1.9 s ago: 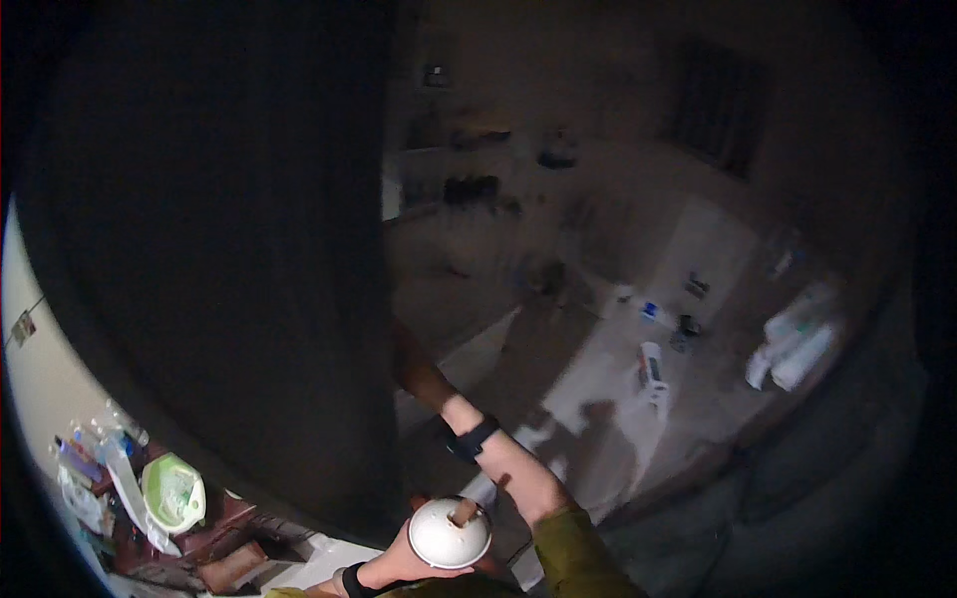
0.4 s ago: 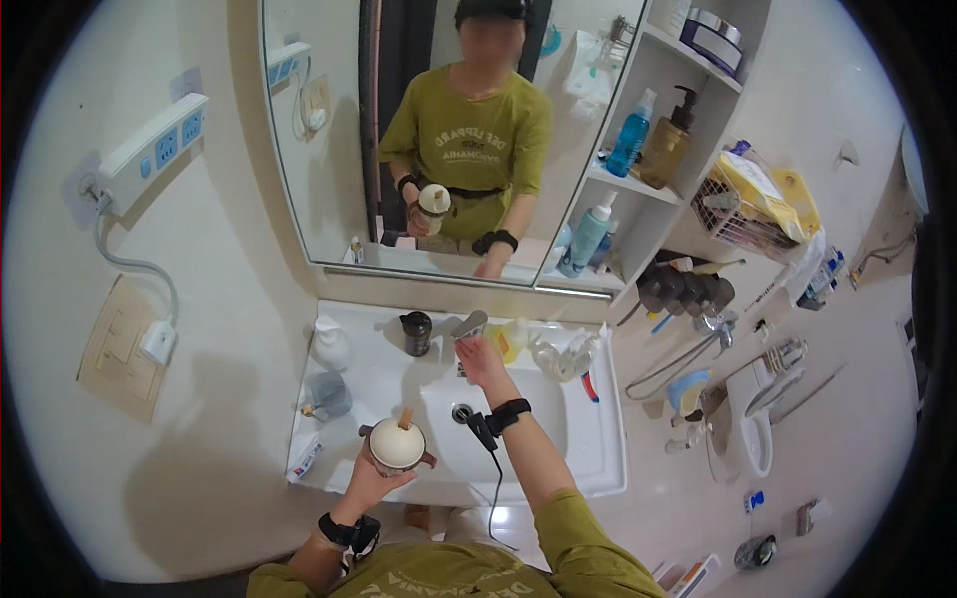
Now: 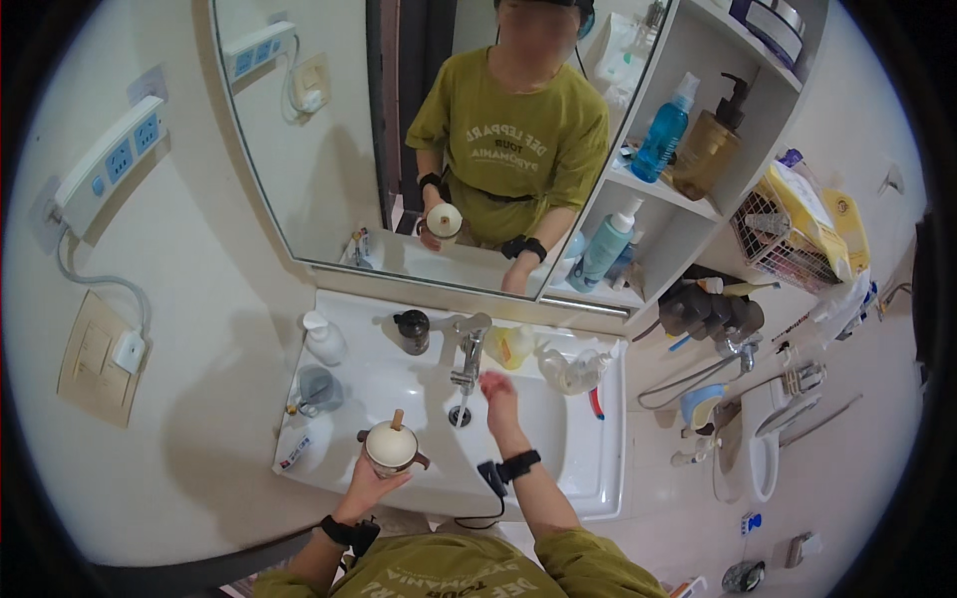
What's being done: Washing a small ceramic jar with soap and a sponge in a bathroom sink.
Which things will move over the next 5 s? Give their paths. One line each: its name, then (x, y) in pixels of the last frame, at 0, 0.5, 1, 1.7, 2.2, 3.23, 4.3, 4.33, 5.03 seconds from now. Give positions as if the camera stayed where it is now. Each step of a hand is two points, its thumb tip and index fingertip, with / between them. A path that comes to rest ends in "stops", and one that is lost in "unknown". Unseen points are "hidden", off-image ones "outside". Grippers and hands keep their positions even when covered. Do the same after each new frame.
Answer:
clear sippy cup body: (389, 465) (405, 444) (409, 446) (432, 440) (437, 437) (452, 418) (447, 436) (447, 436) (440, 430)
cream domed cup lid with brown handles: (392, 444) (411, 424) (417, 425) (443, 422) (448, 422) (476, 422) (468, 415) stops
left hand: (411, 477)/(389, 436) (420, 457)/(407, 420) (425, 457)/(412, 426) (439, 454)/(428, 425) (443, 454)/(431, 426) (448, 413)/(443, 403) (448, 456)/(450, 431) (449, 455)/(452, 430) (438, 449)/(435, 422)
right hand: (486, 378)/(486, 372) (463, 406)/(467, 409) (461, 408)/(460, 412) (460, 402)/(450, 406) (465, 401)/(459, 404) (478, 403)/(485, 409) (457, 415)/(468, 407) (460, 417)/(472, 406) (465, 425)/(477, 415)

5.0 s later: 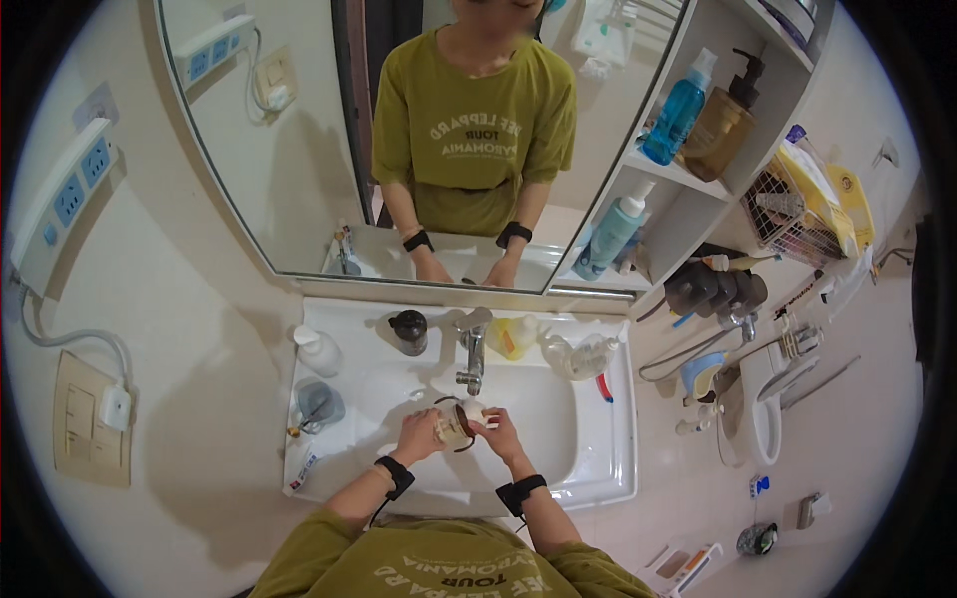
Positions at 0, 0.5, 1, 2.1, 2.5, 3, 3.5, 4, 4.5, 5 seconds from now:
clear sippy cup body: (447, 429) (448, 438) (447, 432) (460, 413) (465, 413) (465, 426) (463, 412) (466, 410) (467, 408) (461, 422)
cream domed cup lid with brown handles: (470, 414) (467, 419) (471, 414) (542, 414) (547, 416) (541, 417) (534, 417) stops
left hand: (447, 448)/(441, 421) (452, 457)/(450, 425) (451, 449)/(446, 416) (470, 437)/(460, 403) (476, 432)/(470, 405) (456, 419)/(468, 432) (468, 435)/(454, 399) (473, 432)/(459, 395) (475, 430)/(461, 392) (464, 417)/(472, 415)
right hand: (472, 422)/(484, 409) (461, 421)/(469, 404) (467, 413)/(478, 400) (544, 409)/(550, 408) (549, 411)/(554, 410) (543, 411)/(547, 410) (536, 411)/(540, 411) stops

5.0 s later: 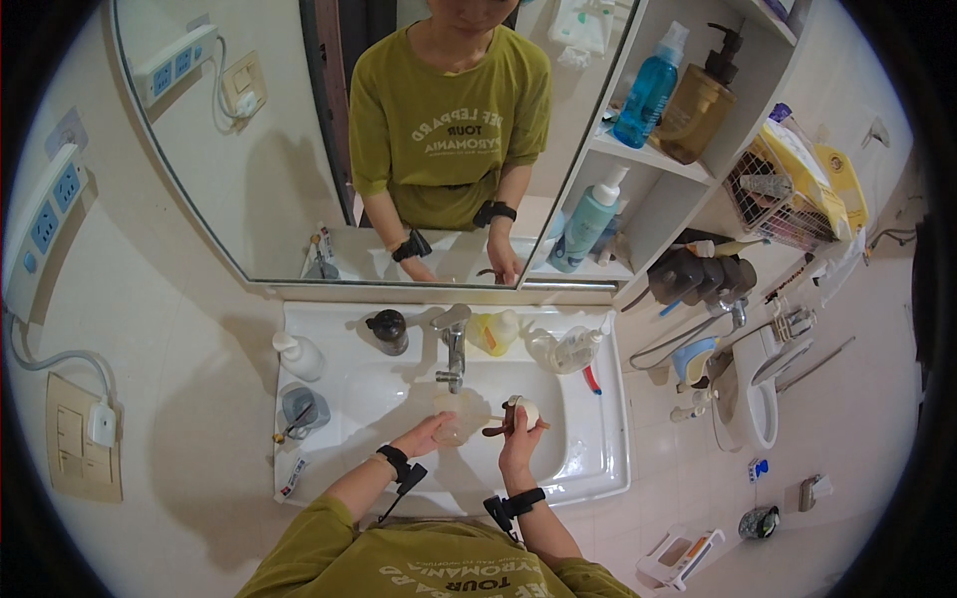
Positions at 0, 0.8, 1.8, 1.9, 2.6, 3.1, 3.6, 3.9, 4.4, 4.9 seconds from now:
clear sippy cup body: (449, 422) (457, 421) (425, 436) (424, 436) (408, 423) (406, 421) (404, 424) (402, 427) stops
cream domed cup lid with brown handles: (520, 414) (495, 416) (446, 423) (444, 421) (452, 416) (452, 416) (449, 409) (454, 406) (461, 412) (453, 406)
translucent straw with tan tip: (490, 419) hidden hidden hidden (398, 405) (391, 405) (389, 406) stops
left hand: (452, 416)/(459, 413) (463, 440)/(458, 413) (423, 437)/(437, 435) (423, 434)/(436, 433) (415, 441)/(401, 424) (413, 444)/(395, 422) (411, 450)/(394, 419) stops
right hand: (523, 408)/(527, 407) (501, 403)/(501, 403) (452, 405)/(436, 408) (453, 403)/(435, 407) (466, 404)/(447, 408) (470, 406)/(448, 407) (465, 397)/(447, 398) (470, 398)/(453, 396) (472, 410)/(457, 405) (464, 402)/(448, 397)

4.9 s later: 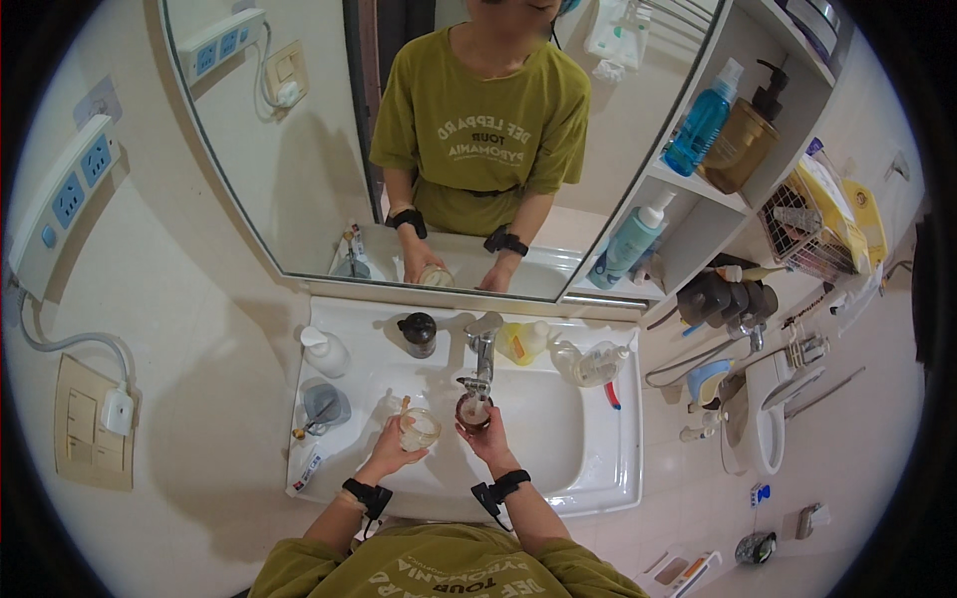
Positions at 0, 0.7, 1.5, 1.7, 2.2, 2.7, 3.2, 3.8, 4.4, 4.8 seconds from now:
clear sippy cup body: (417, 431) (435, 431) (476, 414) (475, 421) (478, 425) (475, 416) (472, 435) (478, 437) (480, 452) (419, 453)
cream domed cup lid with brown handles: (474, 411) (492, 414) (538, 423) (539, 423) (543, 425) (543, 427) (544, 427) (541, 426) (496, 425) (490, 443)
translucent straw with tan tip: (404, 405) (428, 403) hidden hidden hidden (474, 407) (475, 409) (478, 409) (442, 423) (417, 432)
left hand: (426, 453)/(409, 420) (443, 454)/(433, 420) (483, 434)/(481, 409) (480, 427)/(484, 416) (473, 409)/(486, 430) (484, 436)/(477, 403) (476, 456)/(475, 418) (474, 457)/(476, 420) (470, 469)/(480, 435) (438, 463)/(426, 436)
right hand: (485, 408)/(469, 402) (482, 416)/(501, 408) (523, 427)/(552, 415) (524, 429)/(553, 416) (529, 430)/(557, 419) (528, 431)/(557, 419) (529, 433)/(551, 424) (528, 430)/(555, 418) (495, 440)/(499, 411) (486, 460)/(503, 426)

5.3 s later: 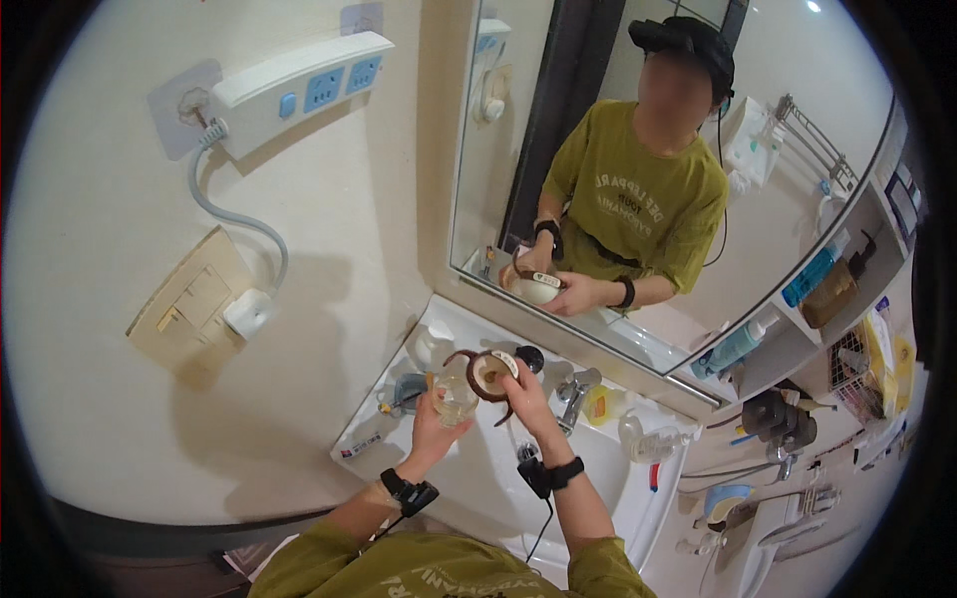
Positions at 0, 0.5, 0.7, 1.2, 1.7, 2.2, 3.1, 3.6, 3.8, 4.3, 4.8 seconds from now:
clear sippy cup body: (452, 399) (442, 358) (448, 363) (447, 361) (448, 365) (472, 415) (545, 486) (548, 482) (547, 478) (537, 470) (535, 478)
cream domed cup lid with brown handles: (492, 375) (460, 305) (452, 308) (440, 313) (436, 318) (504, 363) (582, 502) (576, 489) (573, 487) (579, 467) (572, 468)
translucent straw with tan tip: (431, 381) hidden hidden hidden hidden (452, 389) (548, 440) hidden hidden hidden hidden
left hand: (470, 424)/(443, 395) (460, 378)/(425, 358) (463, 386)/(429, 364) (467, 377)/(432, 360) (471, 377)/(435, 365) (483, 439)/(462, 404) (534, 481)/(553, 452) (553, 482)/(566, 449) (546, 496)/(547, 450) (535, 495)/(537, 460) (533, 502)/(547, 478)
right hand: (502, 377)/(499, 362) (465, 301)/(448, 311) (460, 301)/(450, 308) (446, 313)/(444, 324) (445, 320)/(448, 333) (517, 364)/(503, 363) (571, 497)/(554, 485) (568, 482)/(549, 471) (563, 478)/(544, 466) (565, 466)/(595, 449) (565, 478)/(580, 455)

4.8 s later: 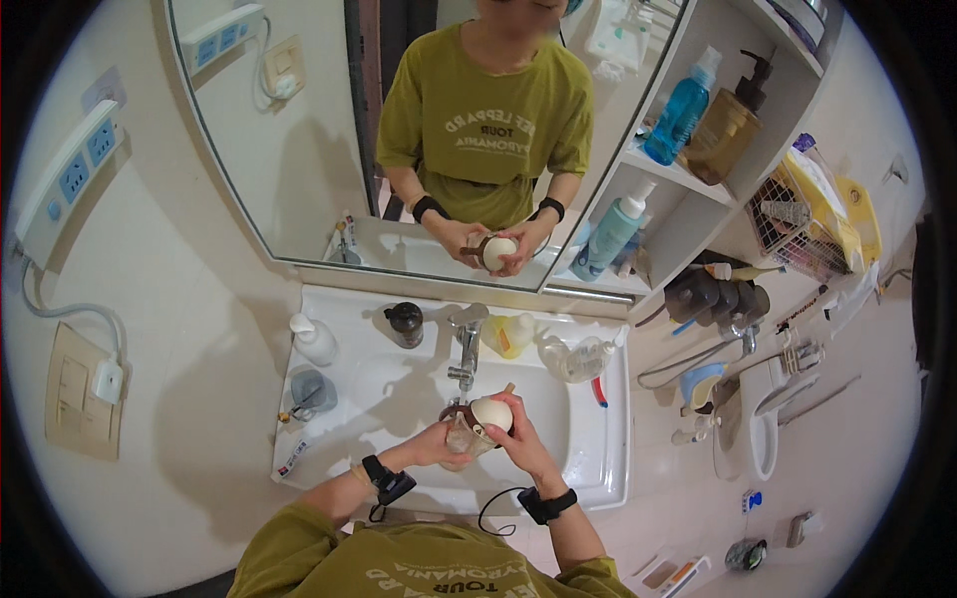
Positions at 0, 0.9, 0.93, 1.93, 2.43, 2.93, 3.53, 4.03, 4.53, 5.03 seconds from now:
clear sippy cup body: (464, 435) (456, 429) (452, 427) (456, 442) (458, 419) (428, 414) (364, 427) (387, 436) (398, 422) hidden
cream domed cup lid with brown handles: (489, 417) (487, 418) (485, 421) (484, 432) (478, 402) (452, 399) (369, 401) (398, 418) (410, 408) (416, 414)
left hand: (469, 461)/(478, 431) (470, 449)/(471, 419) (467, 451)/(472, 422) (462, 468)/(478, 443) (469, 439)/(460, 398) (438, 431)/(423, 399) (379, 420)/(386, 404) (402, 438)/(396, 416) (411, 449)/(401, 420) (417, 430)/(426, 415)
right hand: (485, 430)/(493, 400) (477, 435)/(485, 398) (476, 442)/(480, 403) (480, 454)/(474, 427) (471, 420)/(488, 387) (438, 417)/(463, 380) (461, 367)/(453, 336) (520, 433)/(515, 405) (546, 460)/(542, 437) (588, 542)/(597, 520)

